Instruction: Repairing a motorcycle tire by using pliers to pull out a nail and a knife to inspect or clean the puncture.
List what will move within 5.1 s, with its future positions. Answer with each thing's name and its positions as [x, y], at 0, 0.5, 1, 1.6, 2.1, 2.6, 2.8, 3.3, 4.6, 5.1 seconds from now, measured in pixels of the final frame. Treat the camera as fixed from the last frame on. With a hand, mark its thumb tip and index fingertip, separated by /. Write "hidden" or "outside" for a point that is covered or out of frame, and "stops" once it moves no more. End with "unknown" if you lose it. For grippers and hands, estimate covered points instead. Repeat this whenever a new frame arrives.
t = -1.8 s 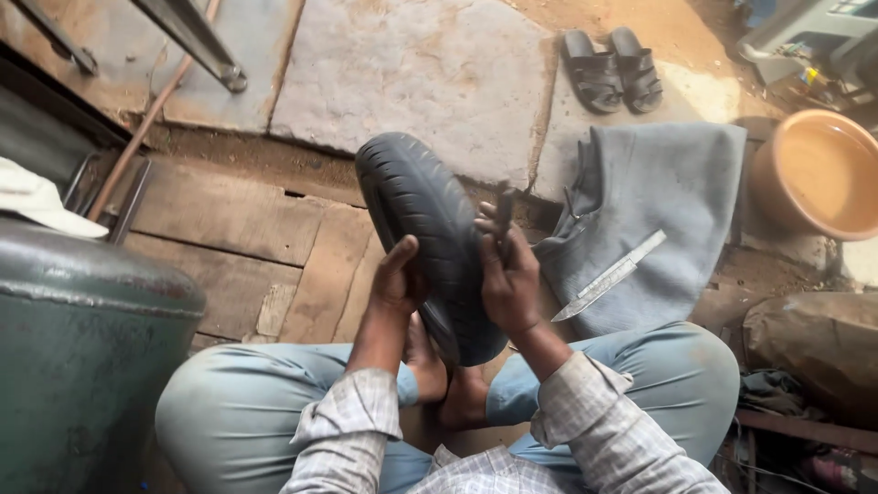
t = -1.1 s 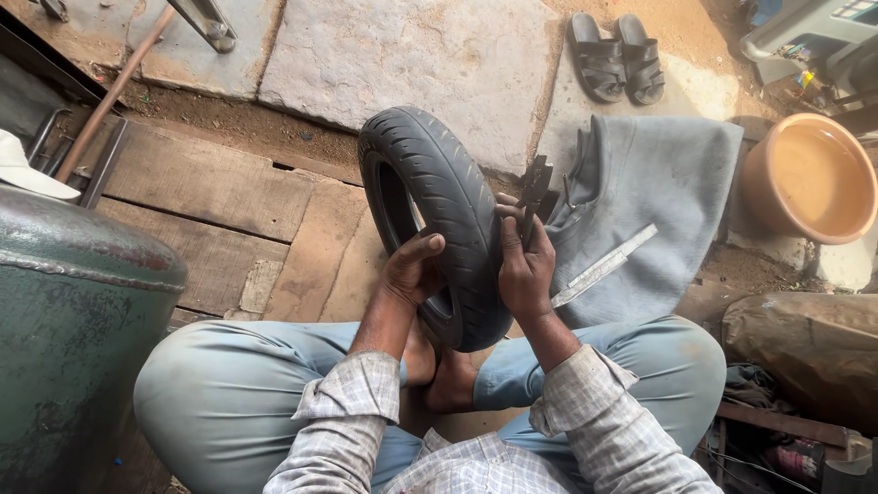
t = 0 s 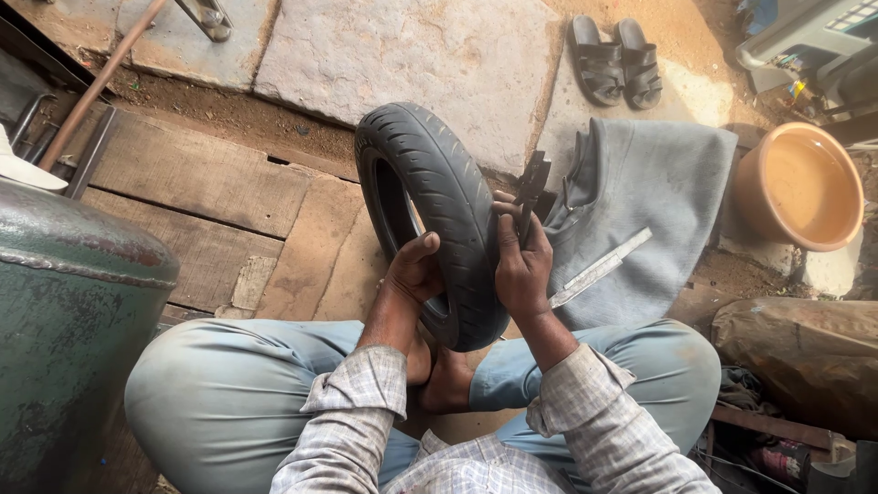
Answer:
black motorcycle tire: [432, 220] [431, 221] [432, 221] [434, 223] [431, 226] [427, 220] [430, 221] [433, 222] [452, 232] [462, 252]
dark metal pliers: [531, 192] [528, 190] [525, 190] [525, 191] [517, 194] [520, 187] [522, 186] [536, 189] [561, 198] [598, 237]
left hand: [436, 237]/[472, 229] [434, 236]/[471, 226] [437, 232]/[472, 222] [438, 230]/[468, 224] [403, 199]/[458, 197] [402, 213]/[464, 202] [406, 216]/[467, 206] [400, 217]/[438, 221] [463, 170]/[458, 162] [445, 159]/[447, 170]
right hand: [506, 219]/[495, 207] [503, 217]/[493, 205] [503, 215]/[493, 204] [504, 214]/[497, 201] [496, 219]/[489, 205] [497, 216]/[488, 203] [497, 217]/[488, 203] [500, 213]/[492, 199] [505, 209]/[497, 199] [526, 202]/[521, 196]

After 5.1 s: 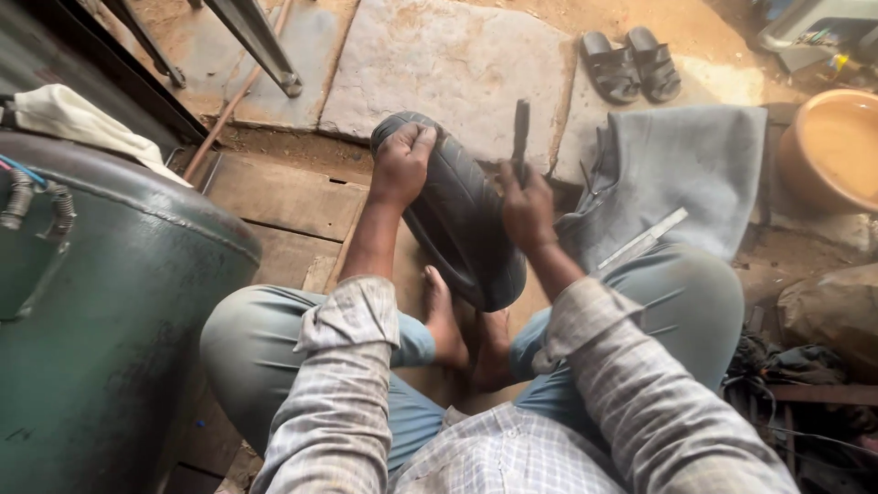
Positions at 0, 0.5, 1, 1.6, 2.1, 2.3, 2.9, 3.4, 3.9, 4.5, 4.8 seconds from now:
black motorcycle tire: [453, 213] [442, 231] [445, 191] [433, 184] [451, 203] [454, 201] [465, 202] [460, 201] [439, 179] [426, 177] [426, 179]
dark metal pliers: [521, 137] [545, 277] [558, 239] [542, 218] stops
thin bent metal pin: hidden [531, 326] [531, 326] [517, 289] [463, 139] [474, 162] [496, 164] [493, 187] [491, 176] [483, 190] [485, 192]
left hand: [431, 130]/[435, 141] [416, 140]/[409, 147] [416, 111]/[413, 107] [415, 107]/[410, 112] [453, 148]/[445, 138] [452, 148]/[449, 146] [459, 145]/[463, 142] [452, 146]/[456, 144] [433, 130]/[385, 125] [435, 135]/[393, 138] [436, 136]/[395, 140]
right hand: [506, 164]/[505, 163] [530, 307]/[539, 320] [544, 317]/[545, 320] [521, 302]/[527, 294] [460, 143]/[451, 127] [462, 172]/[458, 158] [495, 165]/[497, 161] [486, 191]/[484, 182] [491, 182]/[490, 173] [475, 196]/[476, 187] [473, 203]/[474, 192]

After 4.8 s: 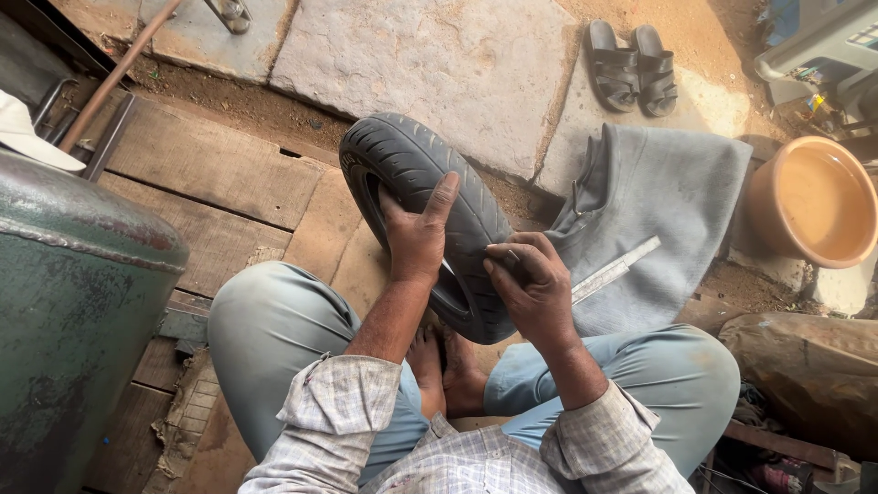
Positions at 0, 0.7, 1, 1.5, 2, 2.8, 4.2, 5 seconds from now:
black motorcycle tire: [432, 224] [427, 222] [426, 222] [425, 211] [429, 213] [452, 202] [320, 206] [405, 217]
thin bent metal pin: [502, 252] [506, 254] [509, 251] [508, 242] [515, 238] [781, 270] [613, 459] [613, 459]
left hand: [452, 182]/[397, 167] [454, 183]/[396, 174] [453, 184]/[395, 174] [480, 241]/[451, 206] [480, 242]/[450, 209] [471, 264]/[464, 257] [403, 295]/[386, 292] [453, 295]/[460, 283]
right hand: [487, 263]/[489, 251] [489, 259]/[493, 252] [493, 255]/[496, 252] [491, 254]/[493, 246] [510, 255]/[503, 244] [763, 288]/[743, 282] outside [620, 466]/[609, 471]

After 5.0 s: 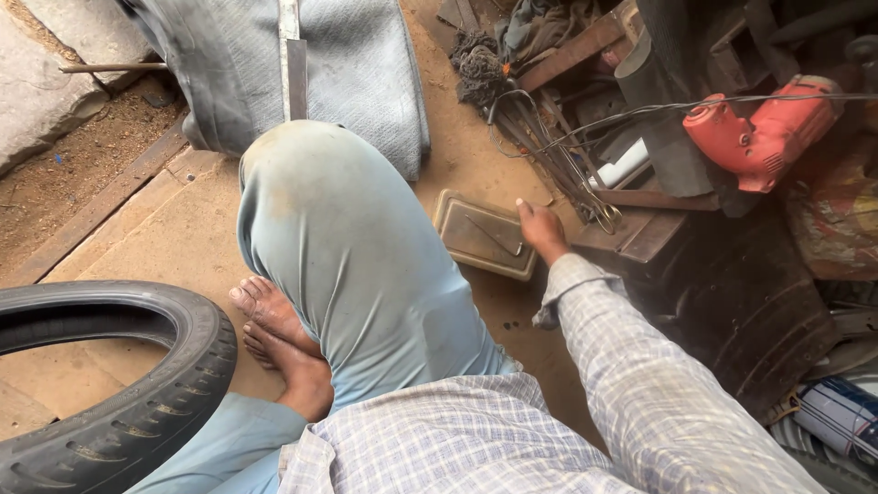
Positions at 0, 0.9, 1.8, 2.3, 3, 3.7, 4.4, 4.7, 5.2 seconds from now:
black motorcycle tire: [99, 384] [98, 403] [97, 379] outside outside outside outside outside outside
thin metal awl tool: hidden hidden hidden hidden [79, 436] [75, 456] [80, 455] [86, 448] [79, 453]
left hand: [255, 324]/[242, 311] [164, 331]/[152, 298] [133, 417]/[104, 392] outside/[19, 475] [72, 489]/outside [79, 475]/outside [79, 484]/outside [89, 473]/outside [94, 460]/[1, 455]
right hand: [519, 200]/[521, 205] [471, 280]/[482, 257] [488, 233]/[487, 229] [496, 169]/[487, 171] [120, 428]/[63, 435] [127, 424]/[59, 466] [137, 416]/[55, 472] [138, 415]/[62, 467] [127, 438]/[60, 470]

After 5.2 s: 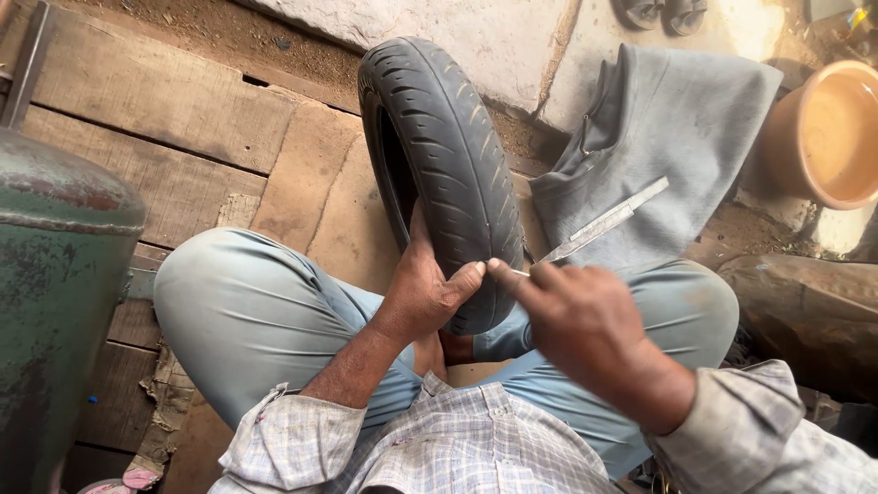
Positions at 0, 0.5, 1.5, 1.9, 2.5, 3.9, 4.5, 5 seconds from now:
thin metal awl tool: [513, 270] [510, 272] [511, 278] [500, 281] [497, 280] [562, 269] [502, 273] [499, 289]
left hand: [477, 268]/[434, 189] [475, 270]/[440, 186] [467, 277]/[441, 187] [473, 276]/[443, 190] [470, 274]/[440, 191] [448, 240]/[437, 179] [444, 236]/[476, 210] [455, 247]/[489, 227]
right hand: [539, 302]/[495, 262] [545, 307]/[523, 276] [544, 311]/[504, 271] [517, 303]/[496, 267] [513, 303]/[492, 266] [609, 314]/[583, 282] [535, 308]/[514, 277] [537, 322]/[514, 294]

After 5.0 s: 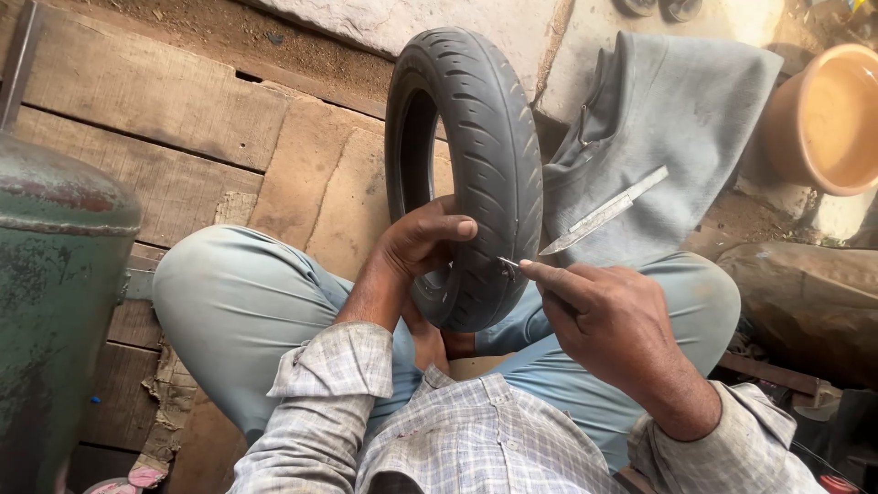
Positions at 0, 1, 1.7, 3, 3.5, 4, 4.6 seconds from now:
black motorcycle tire: [466, 176] [462, 170] [461, 173] [454, 169] stops
left hand: [468, 223]/[499, 208] [472, 222]/[498, 204] [471, 227]/[497, 208] [445, 211]/[477, 193] stops
right hand: [548, 295]/[526, 268] [555, 293]/[519, 257] [539, 279]/[517, 258] [515, 289]/[511, 260] [505, 288]/[505, 258] stops

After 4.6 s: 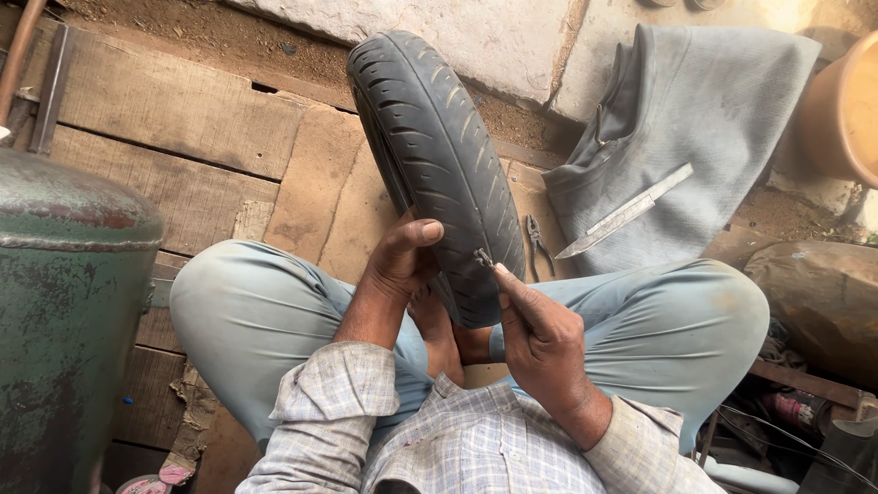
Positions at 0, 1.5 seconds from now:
thin metal awl tool: [490, 262] [512, 233]
left hand: [433, 225]/[466, 199] [467, 226]/[488, 200]
right hand: [499, 296]/[494, 270] [534, 264]/[513, 233]

